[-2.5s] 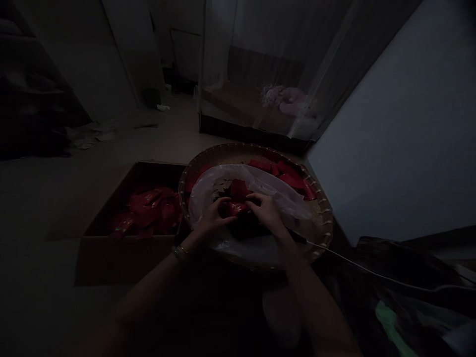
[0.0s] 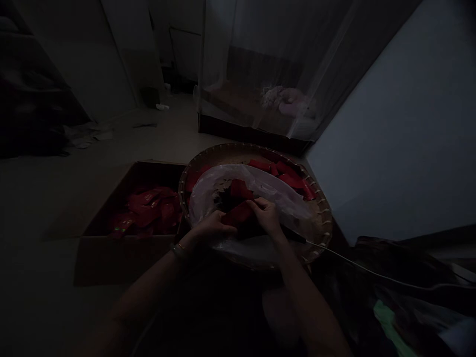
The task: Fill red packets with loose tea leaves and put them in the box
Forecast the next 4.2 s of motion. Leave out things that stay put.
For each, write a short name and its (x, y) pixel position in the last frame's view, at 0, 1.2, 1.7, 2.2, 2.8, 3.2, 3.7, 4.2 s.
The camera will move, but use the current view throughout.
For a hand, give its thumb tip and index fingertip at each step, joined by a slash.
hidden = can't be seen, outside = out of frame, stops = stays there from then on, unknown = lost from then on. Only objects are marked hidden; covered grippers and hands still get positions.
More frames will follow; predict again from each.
red foil tea packet: (239, 213) (239, 216) (237, 212) (247, 211) (258, 221) stops
black corded heat sealer: (290, 233) (290, 233) (274, 223) (282, 215) stops
left hand: (238, 234)/(235, 231) (238, 232)/(238, 228) (241, 226)/(238, 220) (253, 223)/(249, 219) (258, 239)/(258, 235) (253, 238)/(255, 234) (254, 241)/(256, 236) (250, 238)/(253, 234)
right hand: (248, 201)/(250, 206) (247, 202)/(244, 204) (270, 231)/(269, 220) (274, 217)/(272, 207) (272, 214)/(270, 208) (272, 215)/(269, 207) (269, 214)/(268, 207) (272, 215)/(272, 207)

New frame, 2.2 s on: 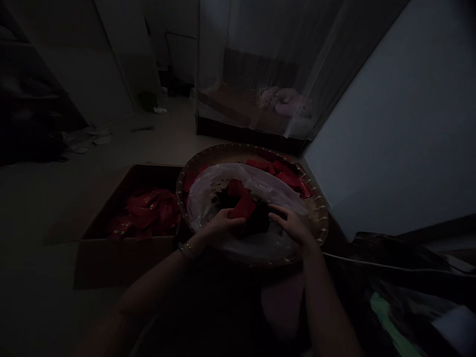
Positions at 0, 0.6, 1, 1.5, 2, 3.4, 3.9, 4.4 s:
red foil tea packet: (242, 209) (254, 219) (252, 220) (252, 221) (253, 221) hidden hidden hidden
black corded heat sealer: (277, 212) (277, 211) (275, 210) (275, 211) (276, 211) (264, 223) (283, 231) (283, 231)
left hand: (248, 220)/(245, 218) (254, 236)/(255, 232) (249, 236)/(252, 232) (250, 239)/(252, 234) (247, 236)/(249, 232) (208, 193)/(211, 189) (220, 201)/(220, 198) (222, 203)/(222, 199)
right hand: (269, 214)/(268, 205) (267, 211)/(266, 206) (267, 212)/(265, 205) (264, 211)/(263, 205) (268, 213)/(267, 204) (265, 196)/(253, 203) unknown

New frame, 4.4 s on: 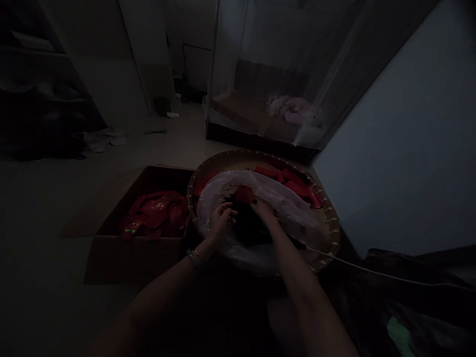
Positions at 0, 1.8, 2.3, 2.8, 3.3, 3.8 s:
red foil tea packet: hidden (239, 197) (238, 199) (248, 210) (246, 213) (246, 218)
left hand: (232, 208)/(231, 204) (235, 209)/(239, 203) (233, 205)/(233, 196) (239, 208)/(235, 196) (238, 215)/(234, 211) (239, 214)/(237, 211)

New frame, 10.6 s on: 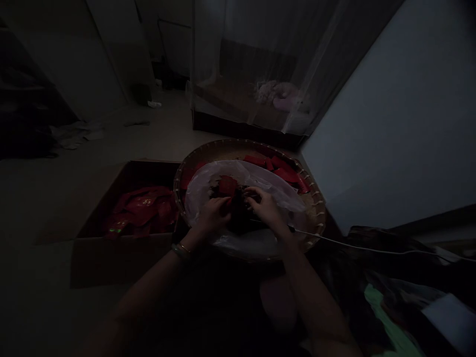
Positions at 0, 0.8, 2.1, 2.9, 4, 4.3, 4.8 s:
red foil tea packet: (227, 206) (229, 203) (228, 205) (229, 205) (237, 200) (240, 208) (236, 215)
left hand: (227, 213)/(231, 198) (226, 210)/(228, 196) (228, 211)/(231, 197) (229, 212)/(231, 197) (228, 209)/(223, 205) (232, 216)/(228, 212) (234, 216)/(235, 213)
right hand: (247, 201)/(242, 192) (237, 220)/(232, 214) (243, 200)/(238, 192) (243, 199)/(240, 197) (258, 197)/(258, 190) (248, 198)/(250, 209) (234, 219)/(235, 218)

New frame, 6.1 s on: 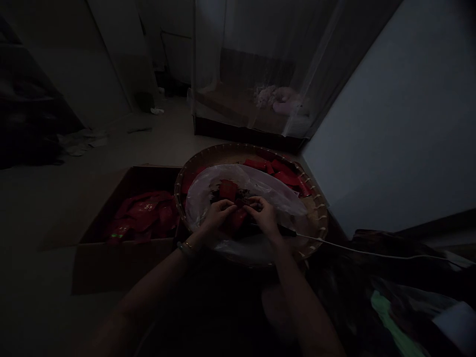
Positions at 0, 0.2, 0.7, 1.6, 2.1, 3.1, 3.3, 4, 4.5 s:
left hand: (238, 207)/(236, 209) (242, 212)/(239, 212) (244, 226)/(241, 224) (243, 223)/(242, 222) (244, 228)/(245, 221) (244, 229)/(245, 225) (244, 231)/(245, 225) (244, 226)/(243, 223) (242, 231)/(242, 224)
right hand: (244, 207)/(246, 204) (245, 206)/(246, 209) (239, 205)/(240, 209) (258, 199)/(251, 199) (258, 211)/(250, 213) (255, 212)/(248, 211) (253, 211)/(249, 210) (262, 199)/(260, 199) (242, 204)/(243, 205)

